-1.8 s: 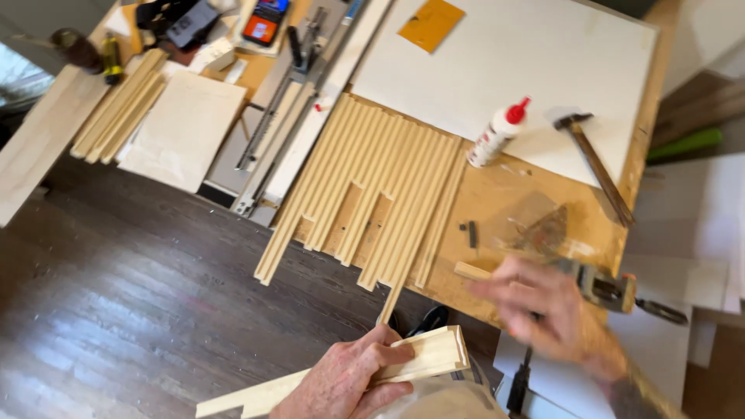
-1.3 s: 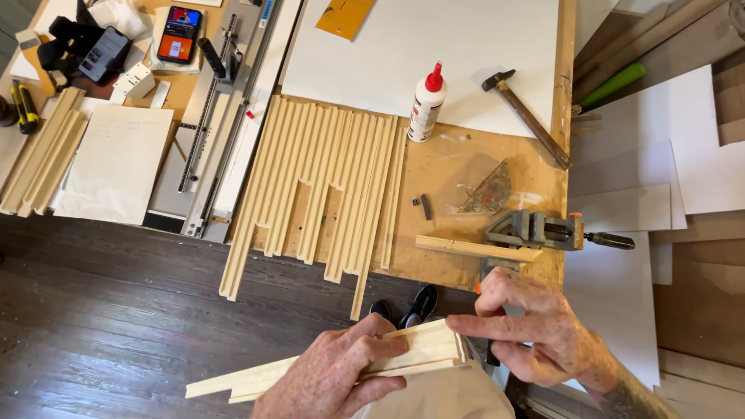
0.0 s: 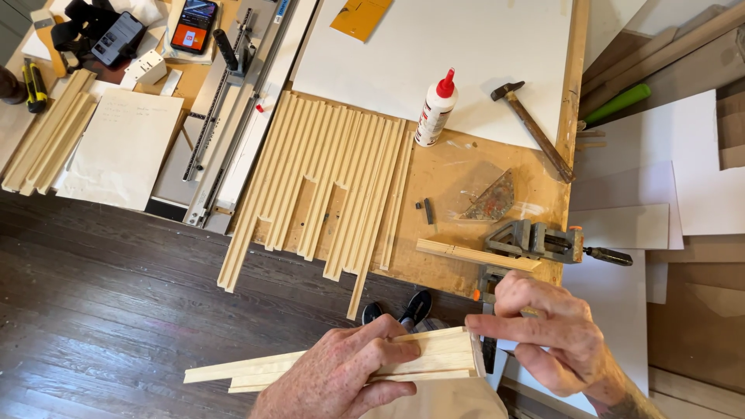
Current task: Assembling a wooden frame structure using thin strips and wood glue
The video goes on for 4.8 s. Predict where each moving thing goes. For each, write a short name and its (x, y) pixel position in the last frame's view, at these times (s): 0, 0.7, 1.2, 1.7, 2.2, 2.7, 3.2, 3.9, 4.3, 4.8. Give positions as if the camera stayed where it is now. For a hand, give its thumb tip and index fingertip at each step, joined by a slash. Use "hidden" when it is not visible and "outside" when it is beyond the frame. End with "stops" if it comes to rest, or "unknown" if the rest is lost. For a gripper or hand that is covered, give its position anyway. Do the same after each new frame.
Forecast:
short wooden strip: (354, 378) (356, 379) (357, 378) (358, 380) (359, 378) (358, 374) (356, 372) (353, 371) (349, 369) (340, 365)
left hand: (412, 388)/(408, 352) (415, 391)/(412, 353) (415, 391)/(412, 353) (416, 393)/(416, 354) (414, 393)/(415, 355) (412, 389)/(412, 351) (413, 386)/(412, 350) (411, 385)/(410, 347) (409, 382)/(408, 345) (403, 365)/(405, 332)
right hand: (513, 332)/(469, 323) (515, 334)/(468, 329) (519, 339)/(470, 329) (524, 341)/(478, 327) (546, 354)/(492, 331) (595, 390)/(489, 346) (594, 397)/(486, 357) (600, 401)/(489, 363) outside/(474, 362) (550, 393)/(471, 346)

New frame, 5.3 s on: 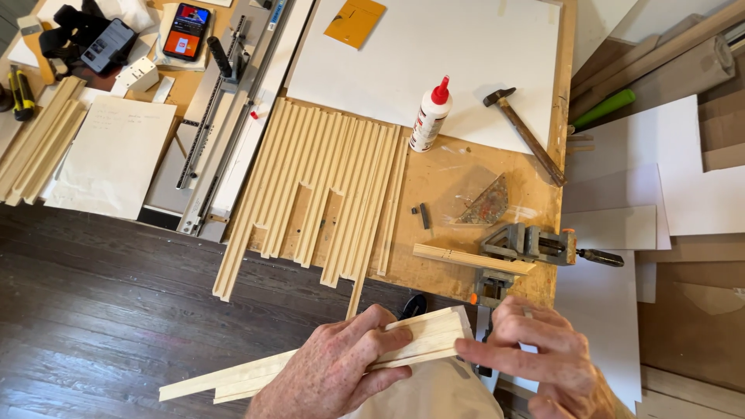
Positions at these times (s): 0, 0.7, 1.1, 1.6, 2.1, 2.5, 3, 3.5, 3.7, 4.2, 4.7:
long wooden strip: (309, 355) (311, 354) (315, 354) (319, 359) (317, 361) (319, 361) (305, 356) (330, 327) (330, 330) (349, 314) (372, 333)
short wooden strip: (341, 372) (344, 371) (348, 373) (353, 377) (352, 380) (354, 381) (329, 375) (346, 337) (344, 341) (363, 326) (386, 342)
left hand: (405, 371)/(404, 337) (407, 370)/(406, 337) (409, 372)/(408, 341) (411, 381)/(410, 347) (413, 386)/(412, 351) (416, 389)/(412, 355) (386, 375)/(386, 342) (349, 353)/(345, 320) (346, 358)/(344, 324) (362, 340)/(361, 312) (365, 342)/(366, 354)
right hand: (551, 407)/(467, 349) (561, 413)/(472, 350) (564, 379)/(476, 332) (582, 373)/(488, 326) (573, 370)/(474, 322) (586, 363)/(478, 319) (537, 318)/(478, 300) (408, 310)/(423, 295) (398, 307)/(415, 292) (426, 294)/(423, 284) (541, 176)/(560, 144)

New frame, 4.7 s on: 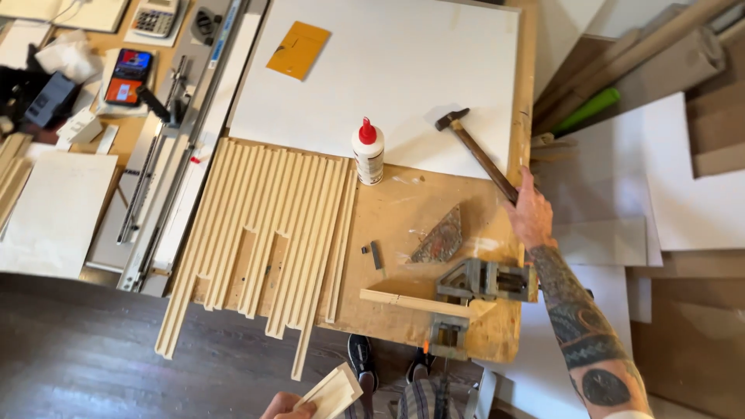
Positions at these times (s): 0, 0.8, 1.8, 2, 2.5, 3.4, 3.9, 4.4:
long wooden strip: (320, 393) outside (506, 241) (522, 258) (508, 174) (500, 184) stops
short wooden strip: (335, 403) outside (530, 316) (528, 327) (399, 293) (399, 294) (405, 305) (406, 308)
wooden-handled hammer: (482, 156) (421, 128) stops
left hand: (312, 404)/(311, 418) (433, 400)/(449, 379) (584, 376)/(584, 365) (569, 371)/(580, 365) (429, 305)/(440, 295) (434, 302)/(443, 290) (438, 313)/(448, 296) (441, 311)/(451, 295)
right hand: (505, 203)/(523, 167) (438, 210)/(428, 198) (542, 314)/(508, 266) (538, 290)/(514, 241) (500, 195)/(522, 163) (488, 211)/(506, 181) (491, 213)/(514, 189) (494, 224)/(509, 201)

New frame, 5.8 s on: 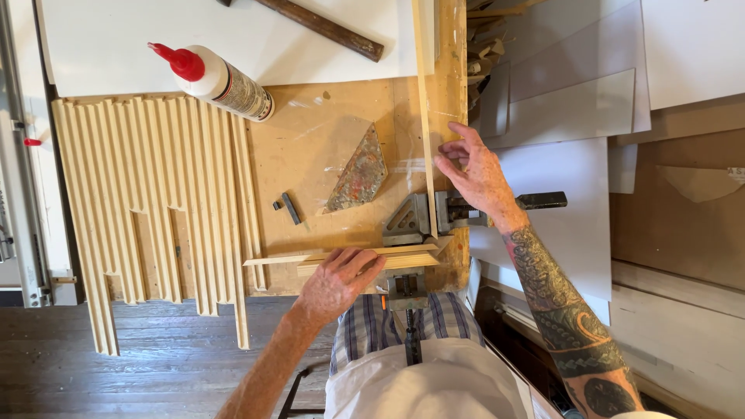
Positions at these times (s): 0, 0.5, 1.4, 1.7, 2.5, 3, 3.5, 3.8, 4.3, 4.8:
long wooden strip: (423, 93) (424, 96) (423, 94) (422, 92) (423, 88) (423, 88) (424, 88) (423, 88) (423, 85) (435, 76)
left hand: (370, 268)/(380, 264) (379, 273)/(386, 261) (348, 187)/(342, 158) (347, 185)/(339, 157) (350, 186)/(337, 160) (353, 230)/(360, 226) (358, 243)/(365, 242) stops
right hand: (436, 161)/(451, 128) (433, 159)/(445, 126) (427, 162)/(438, 131) (430, 161)/(441, 131) (432, 160)/(443, 133) (425, 163)/(438, 136) (427, 164)/(436, 136) (422, 162)/(437, 135) (420, 153)/(437, 126) (445, 145)/(445, 121)

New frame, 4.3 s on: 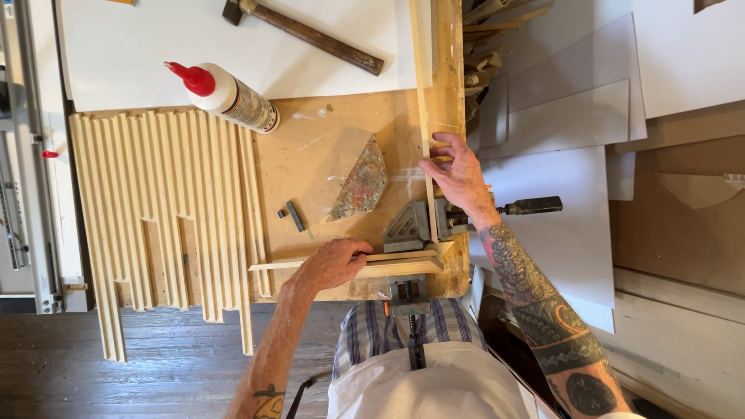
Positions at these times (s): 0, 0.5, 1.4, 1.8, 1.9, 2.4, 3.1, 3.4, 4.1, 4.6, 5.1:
long wooden strip: (423, 97) (433, 88) (423, 86) (342, 197) (317, 220) (300, 256) (304, 265) (306, 266) (273, 283) (274, 292) (281, 316)
left hand: (366, 255)/(372, 253) (365, 251)/(372, 250) (371, 255)/(374, 251) (369, 229)/(361, 200) (366, 246)/(365, 220) (327, 265)/(327, 250) (314, 271)/(316, 258) (315, 271)/(318, 260) (280, 289)/(279, 269) (277, 296)/(280, 280) (281, 321)/(285, 303)
right hand: (421, 162)/(437, 136) (444, 154)/(444, 131) (439, 158)/(435, 127) (408, 247)/(393, 216) (407, 267)/(386, 238) (433, 248)/(412, 215) (448, 246)/(431, 213) (448, 244)/(432, 209) (444, 243)/(421, 224) (436, 245)/(415, 227) (348, 254)/(342, 249)

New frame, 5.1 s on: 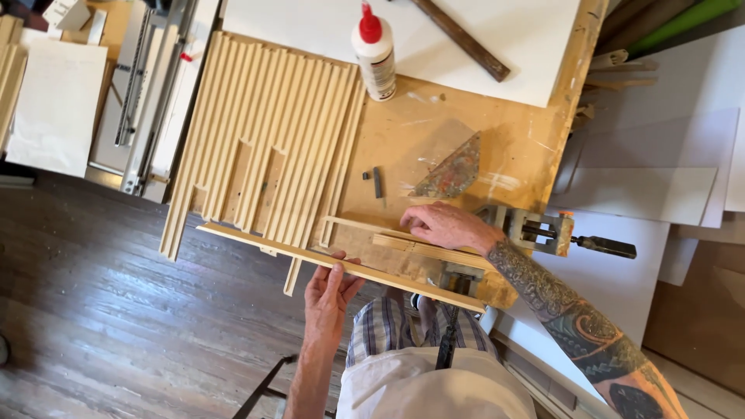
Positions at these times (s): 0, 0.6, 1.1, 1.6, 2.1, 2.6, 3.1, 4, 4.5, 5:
long wooden strip: (338, 264) (333, 261) (342, 242) (378, 212) (371, 214) (367, 217) (360, 224) (364, 221) stops
short wooden strip: (410, 237) (410, 230) (484, 172) (562, 160) (569, 166) (561, 158) (545, 156) (517, 157) stops
left hand: (338, 268)/(343, 255) (335, 265)/(340, 251) (344, 246)/(351, 233) (374, 205)/(372, 204) (374, 212)/(369, 212) (372, 214)/(368, 224) (368, 222)/(363, 231) (424, 264)/(447, 255) (426, 263)/(451, 258) (416, 260)/(441, 254)
right hand: (412, 232)/(405, 227) (415, 234)/(407, 223) (478, 194)/(477, 174) (546, 183)/(555, 162) (562, 189)/(563, 168) (555, 175)/(556, 161) (539, 160)/(545, 153) (504, 169)/(520, 159) stops

